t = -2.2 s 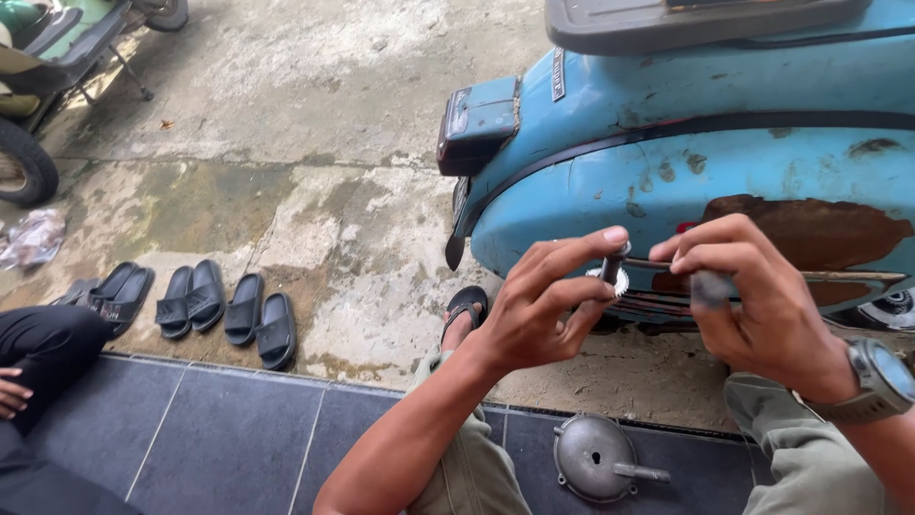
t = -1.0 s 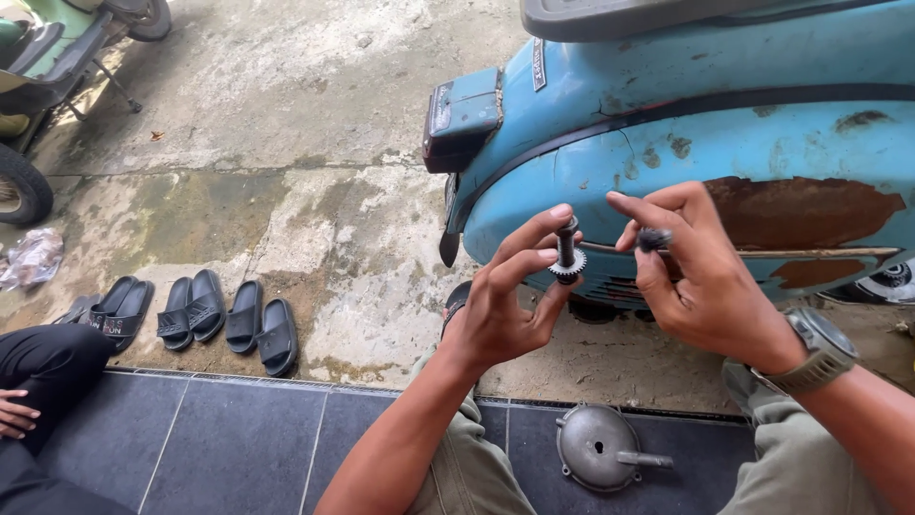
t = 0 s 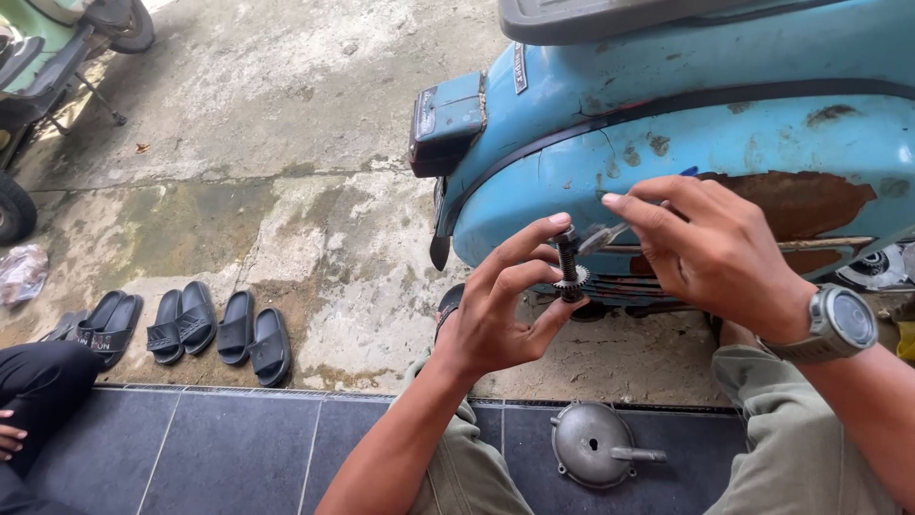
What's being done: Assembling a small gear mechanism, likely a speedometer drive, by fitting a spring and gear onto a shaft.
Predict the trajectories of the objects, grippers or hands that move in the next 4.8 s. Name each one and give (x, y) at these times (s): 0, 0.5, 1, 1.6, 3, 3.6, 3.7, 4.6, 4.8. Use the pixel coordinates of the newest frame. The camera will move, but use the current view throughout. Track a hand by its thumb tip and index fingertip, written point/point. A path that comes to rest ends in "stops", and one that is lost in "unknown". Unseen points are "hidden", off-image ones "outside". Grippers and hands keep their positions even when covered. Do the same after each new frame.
small metal gear shaft: (569, 266) (583, 268) (604, 276) (604, 285) (582, 278) stops
small blue-handled brush: (626, 225) (643, 243) (668, 237) (660, 247) (639, 228) (642, 224) (633, 239) (640, 236) (642, 230)
left hand: (581, 297)/(553, 277) (588, 293)/(574, 282) (609, 302)/(596, 266) (603, 302)/(600, 250) (594, 303)/(567, 240) (594, 298)/(574, 239) (594, 301)/(577, 240) (597, 301)/(580, 248) (591, 296)/(575, 241)
right hand: (644, 220)/(613, 202) (633, 247)/(612, 229) (610, 270)/(604, 259) (610, 278)/(599, 269) (652, 225)/(610, 200) (665, 220)/(618, 193) (653, 240)/(609, 205) (660, 231)/(617, 203) (661, 222)/(618, 197)

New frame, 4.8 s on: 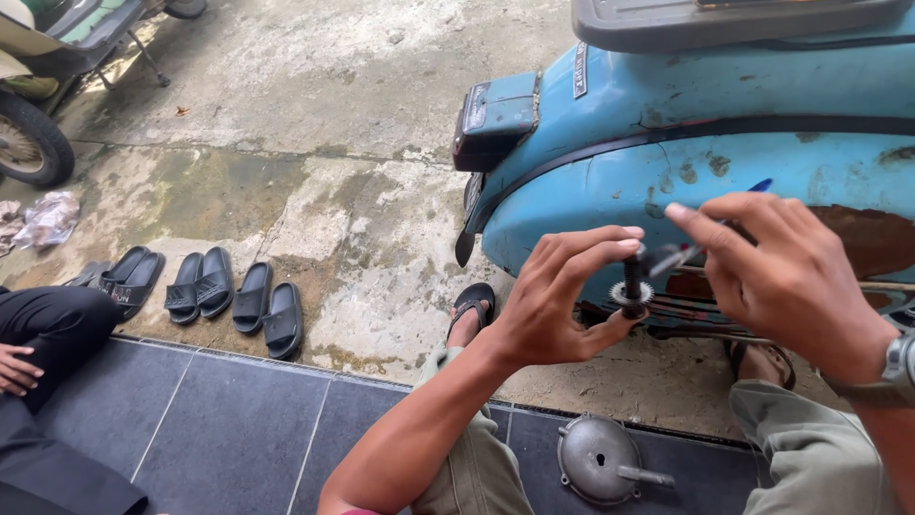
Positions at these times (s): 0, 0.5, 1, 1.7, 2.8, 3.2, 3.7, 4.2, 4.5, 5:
small metal gear shaft: (632, 285) (625, 279) (622, 280) (634, 289) (629, 278) (628, 270) (616, 257) (625, 263) (634, 270) (630, 271)
small blue-handled brush: (693, 246) (699, 243) (689, 231) (692, 242) (681, 247) (688, 232) (692, 243) (690, 235) (744, 251) (757, 241)
left hand: (635, 305)/(630, 247) (637, 300)/(620, 244) (641, 308)/(614, 246) (646, 320)/(623, 252) (635, 304)/(625, 255) (639, 303)/(618, 248) (615, 275)/(610, 243) (613, 277)/(618, 258) (615, 274)/(628, 269) (622, 282)/(621, 261)
right hand: (713, 240)/(674, 210) (722, 241)/(693, 223) (709, 232)/(679, 212) (712, 242)/(684, 218) (706, 247)/(678, 226) (711, 231)/(686, 204) (702, 238)/(686, 225) (702, 232)/(688, 217) (672, 278)/(646, 240) (724, 237)/(691, 182)

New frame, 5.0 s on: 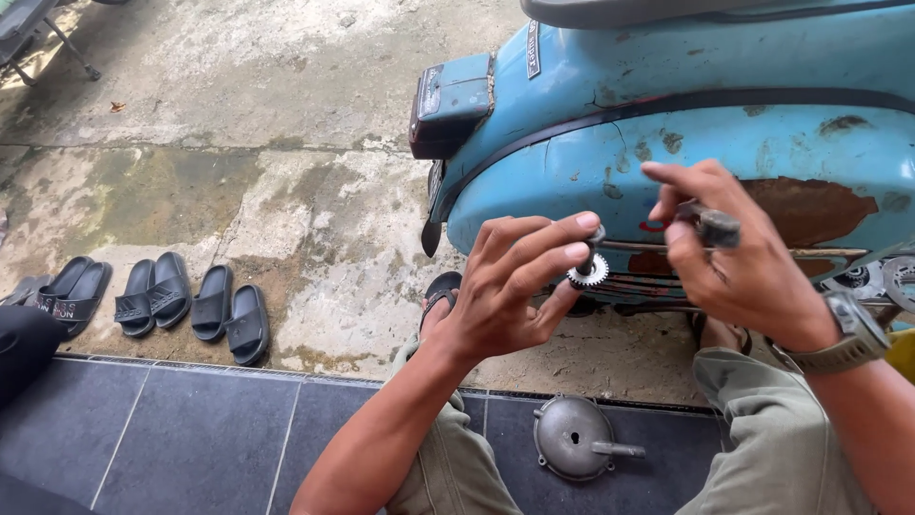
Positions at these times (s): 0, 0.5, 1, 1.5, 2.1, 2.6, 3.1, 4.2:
small metal gear shaft: (589, 262) (584, 260) (594, 268) (598, 263) (597, 263) (592, 260) (604, 265) (612, 261)
small blue-handled brush: (711, 223) (645, 232) (651, 226) (649, 229) (662, 218) (649, 235) (640, 248) (649, 243)
left hand: (582, 273)/(579, 254) (580, 276)/(575, 257) (594, 288)/(580, 250) (580, 276)/(586, 269) (586, 281)/(584, 281) (580, 279)/(588, 285) (590, 290)/(603, 290) (593, 287)/(600, 294)
right hand: (680, 221)/(646, 167) (650, 237)/(624, 215) (656, 219)/(638, 202) (655, 225)/(638, 208) (669, 213)/(652, 200) (654, 233)/(636, 213) (653, 242)/(630, 221) (665, 236)/(640, 213)

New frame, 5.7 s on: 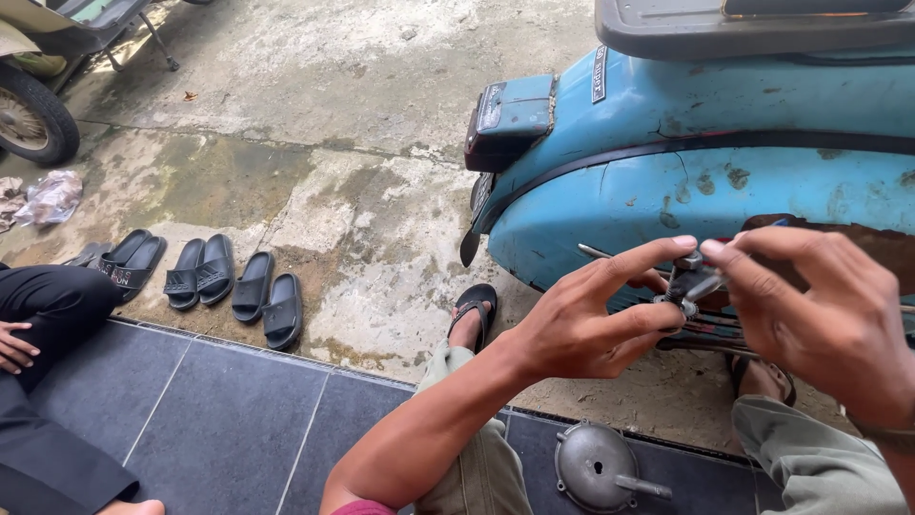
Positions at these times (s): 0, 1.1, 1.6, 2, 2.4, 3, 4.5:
small metal gear shaft: (683, 288) (679, 286) (666, 288) (637, 291) (654, 292) (680, 292) (680, 293)
small blue-handled brush: (718, 276) (713, 281) (713, 273) (674, 282) (699, 277) (713, 285) (713, 287)
left hand: (660, 311)/(672, 323) (654, 310)/(669, 321) (653, 321)/(660, 324) (617, 316)/(631, 325) (634, 318)/(649, 325) (657, 312)/(675, 325) (655, 308)/(679, 323)
right hand: (745, 265)/(709, 247) (730, 275)/(703, 250) (735, 268)/(709, 243) (697, 277)/(669, 251) (719, 269)/(694, 246) (736, 278)/(706, 252) (735, 276)/(707, 253)

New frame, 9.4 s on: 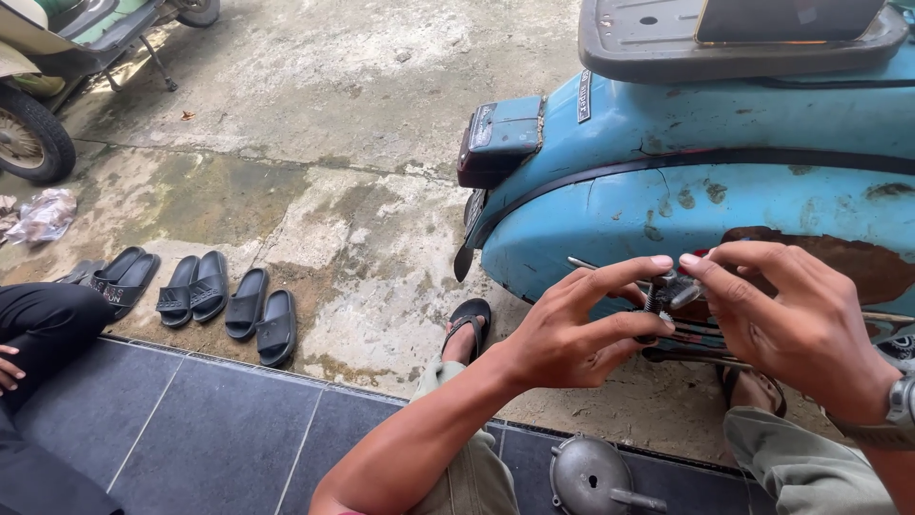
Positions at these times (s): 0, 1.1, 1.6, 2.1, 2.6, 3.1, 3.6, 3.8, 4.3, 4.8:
left hand: (638, 325)/(664, 330) (634, 319)/(666, 327) (624, 318)/(663, 326) (631, 322)/(662, 329) (628, 321)/(665, 331) (624, 322)/(666, 330) (628, 321)/(669, 329) (623, 319)/(663, 331) (628, 323)/(656, 332) (629, 327)/(644, 323)

